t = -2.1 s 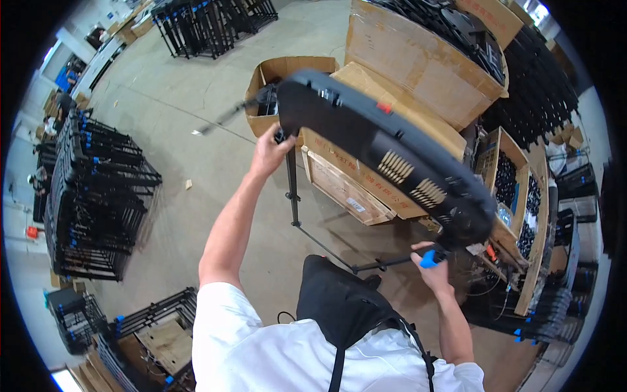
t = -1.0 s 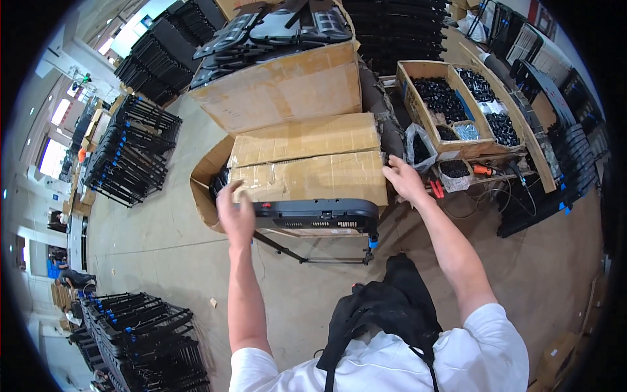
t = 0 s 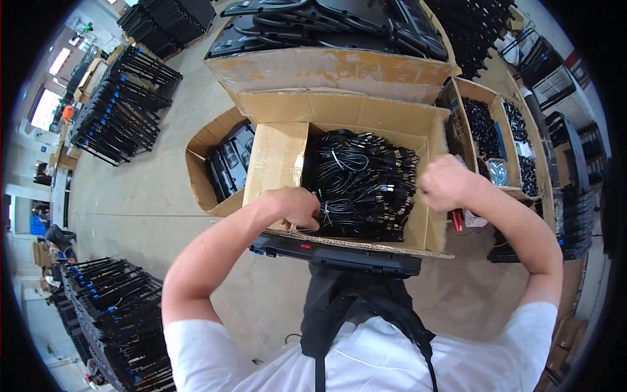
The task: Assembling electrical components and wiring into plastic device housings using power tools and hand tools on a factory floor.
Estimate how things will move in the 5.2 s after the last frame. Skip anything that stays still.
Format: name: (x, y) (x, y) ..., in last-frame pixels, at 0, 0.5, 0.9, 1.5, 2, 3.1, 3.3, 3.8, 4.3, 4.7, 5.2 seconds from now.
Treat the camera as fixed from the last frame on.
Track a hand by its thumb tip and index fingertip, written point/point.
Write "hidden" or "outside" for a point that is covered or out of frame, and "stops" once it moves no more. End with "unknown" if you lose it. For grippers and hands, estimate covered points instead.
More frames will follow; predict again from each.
bundle of black power cords: (358, 162) (354, 161) (341, 163) (348, 133) (352, 157) (212, 239) (199, 308) (211, 298) (228, 278) (235, 271) (241, 264)
bundle of black power cords: (358, 211) (358, 211) (358, 211) (358, 211) (358, 211) (358, 211) (358, 211) (343, 195) (350, 177) (424, 90) (444, 157)
left hand: (317, 226)/(309, 225) (310, 227)/(297, 217) (308, 210)/(298, 205) (390, 171)/(389, 172) (340, 220)/(378, 173) (145, 239)/(161, 210) (131, 298)/(148, 254) (167, 293)/(176, 265) (181, 279)/(199, 245) (199, 258)/(216, 221) (217, 266)/(228, 225)
right hand: (430, 195)/(437, 192) (362, 160)/(342, 136) (363, 158)/(350, 137) (421, 143)/(400, 97) (408, 276)/(414, 240) (277, 262)/(283, 178) (337, 190)/(338, 175) (323, 212)/(313, 196) (341, 180)/(338, 167) (484, 127)/(448, 71) (480, 183)/(463, 138)

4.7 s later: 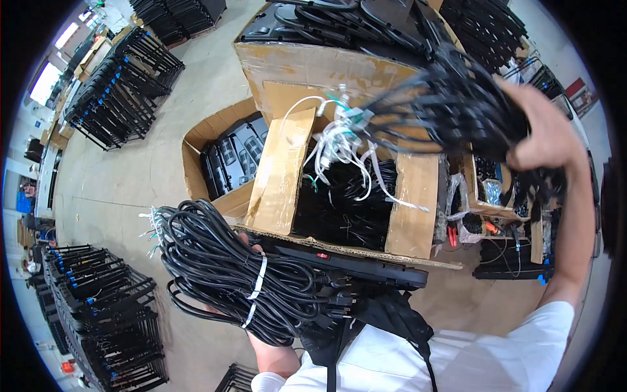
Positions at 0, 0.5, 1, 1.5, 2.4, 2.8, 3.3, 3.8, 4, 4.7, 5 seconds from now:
bundle of black power cords: (245, 276) (251, 271) (255, 259) (269, 239) (359, 199) (343, 197) (358, 201) (356, 207) (365, 209) (373, 211) (373, 211)
bundle of black power cords: (465, 113) (462, 176) (325, 149) (441, 18) (354, 146) (338, 156) (337, 161) (329, 157) (340, 156) (348, 164) (348, 164)
white cable ties: hidden hidden hidden (499, 103) (380, 146) (362, 157) (365, 171) (358, 169) (363, 170) hidden hidden
left hand: (204, 260)/(226, 218) (223, 270)/(238, 224) (217, 280)/(231, 235) (231, 253)/(251, 217) (318, 196)/(333, 168) (352, 190)/(360, 188) (362, 219)/(363, 195) (352, 226)/(352, 200) (356, 225)/(352, 203) (337, 170)/(327, 160) (321, 182)/(308, 166)
right hand: (515, 155)/(489, 99) (493, 203)/(481, 159) (364, 159)/(350, 132) (515, 94)/(473, 28) (410, 176)/(362, 129) (387, 172)/(356, 137) (387, 184)/(352, 153) (375, 172)/(351, 148) (379, 180)/(361, 146) (500, 259)/(499, 257) (504, 238)/(501, 237)

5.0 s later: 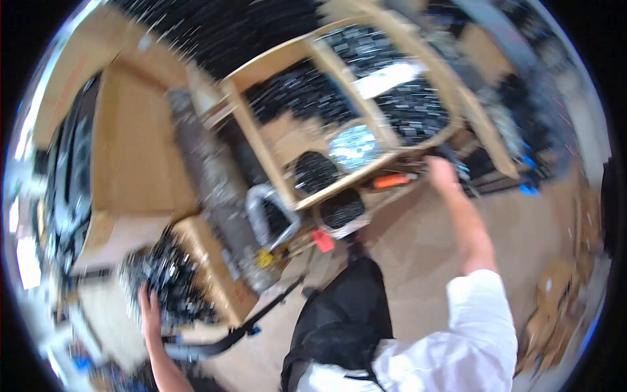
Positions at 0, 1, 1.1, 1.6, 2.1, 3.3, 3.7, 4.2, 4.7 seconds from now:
black-handled scissors: (429, 167) (404, 190) (332, 241) (148, 263) (149, 259) (148, 284) (148, 285) stops
white cable ties: hidden (159, 253) (159, 248) (159, 255) (160, 257) (156, 282) stops
left hand: (153, 293)/(146, 283) (161, 261)/(162, 257) (165, 260)/(165, 255) (163, 265)/(163, 263) (164, 268)/(164, 266) (156, 285)/(157, 282) (162, 286)/(162, 287) (159, 282)/(160, 285) (158, 282)/(162, 282)
right hand: (432, 167)/(430, 166) (426, 203)/(412, 187) (341, 244)/(330, 220) (149, 251)/(160, 257) (150, 251)/(161, 257) (151, 276)/(163, 278) (151, 279)/(163, 280) (153, 283)/(160, 283) (156, 286)/(162, 286)

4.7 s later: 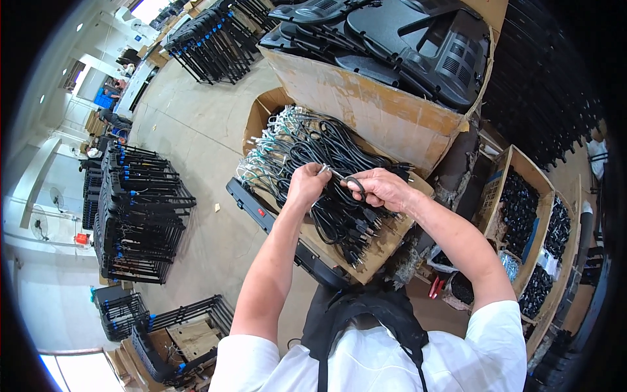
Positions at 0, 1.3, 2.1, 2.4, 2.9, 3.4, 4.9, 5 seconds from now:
black-handled scissors: (347, 182) (350, 221) (339, 219) (337, 217) (334, 214) (336, 216) (502, 324) (500, 316)
white cable ties: (323, 171) (294, 207) (312, 192) (313, 192) (313, 193) (318, 192) (229, 275) (227, 289)
left hand: (330, 173)/(327, 175) (313, 210)/(306, 212) (317, 207)/(318, 206) (318, 208)/(316, 206) (318, 208)/(317, 208) (320, 208)/(319, 207) (194, 238)/(200, 259) (201, 252)/(204, 268)
right hand: (350, 185)/(345, 188) (354, 233)/(349, 226) (343, 219)/(338, 224) unknown

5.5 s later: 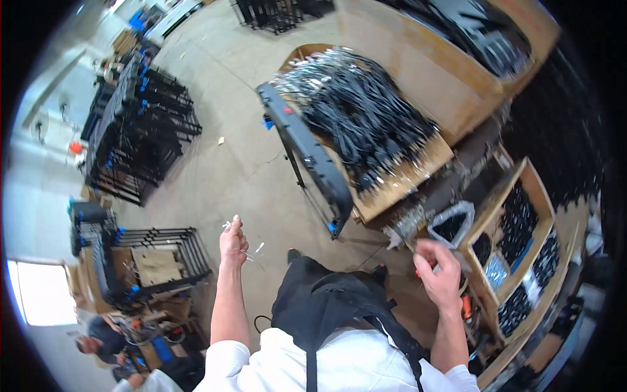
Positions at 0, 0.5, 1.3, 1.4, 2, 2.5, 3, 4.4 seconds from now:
black treadmill console frame: (309, 157) (311, 138) (220, 50) (217, 41) (225, 2) outside outside outside
white cable ties: (247, 250) (208, 240) (193, 187) (194, 177) (181, 80) (188, 44) (195, 19) outside
left hand: (235, 216)/(238, 225) (213, 234)/(213, 243) (193, 182)/(197, 189) (194, 171)/(197, 178) (181, 79)/(183, 85) (194, 84)/(193, 88) (195, 19)/(197, 20) outside
right hand: (418, 261)/(423, 248) (304, 160)/(317, 148) (207, 52)/(216, 47) (205, 43)/(212, 39) (216, 1)/outside outside outside outside

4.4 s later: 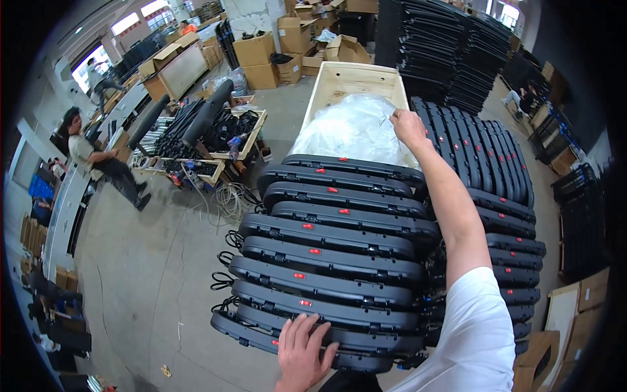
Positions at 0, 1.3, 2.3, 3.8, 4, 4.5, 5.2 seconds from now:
left hand: (337, 344)/(330, 326) (366, 380)/(361, 375) outside (530, 387)/(528, 384) outside unknown
right hand: (395, 119)/(399, 118) outside outside unknown

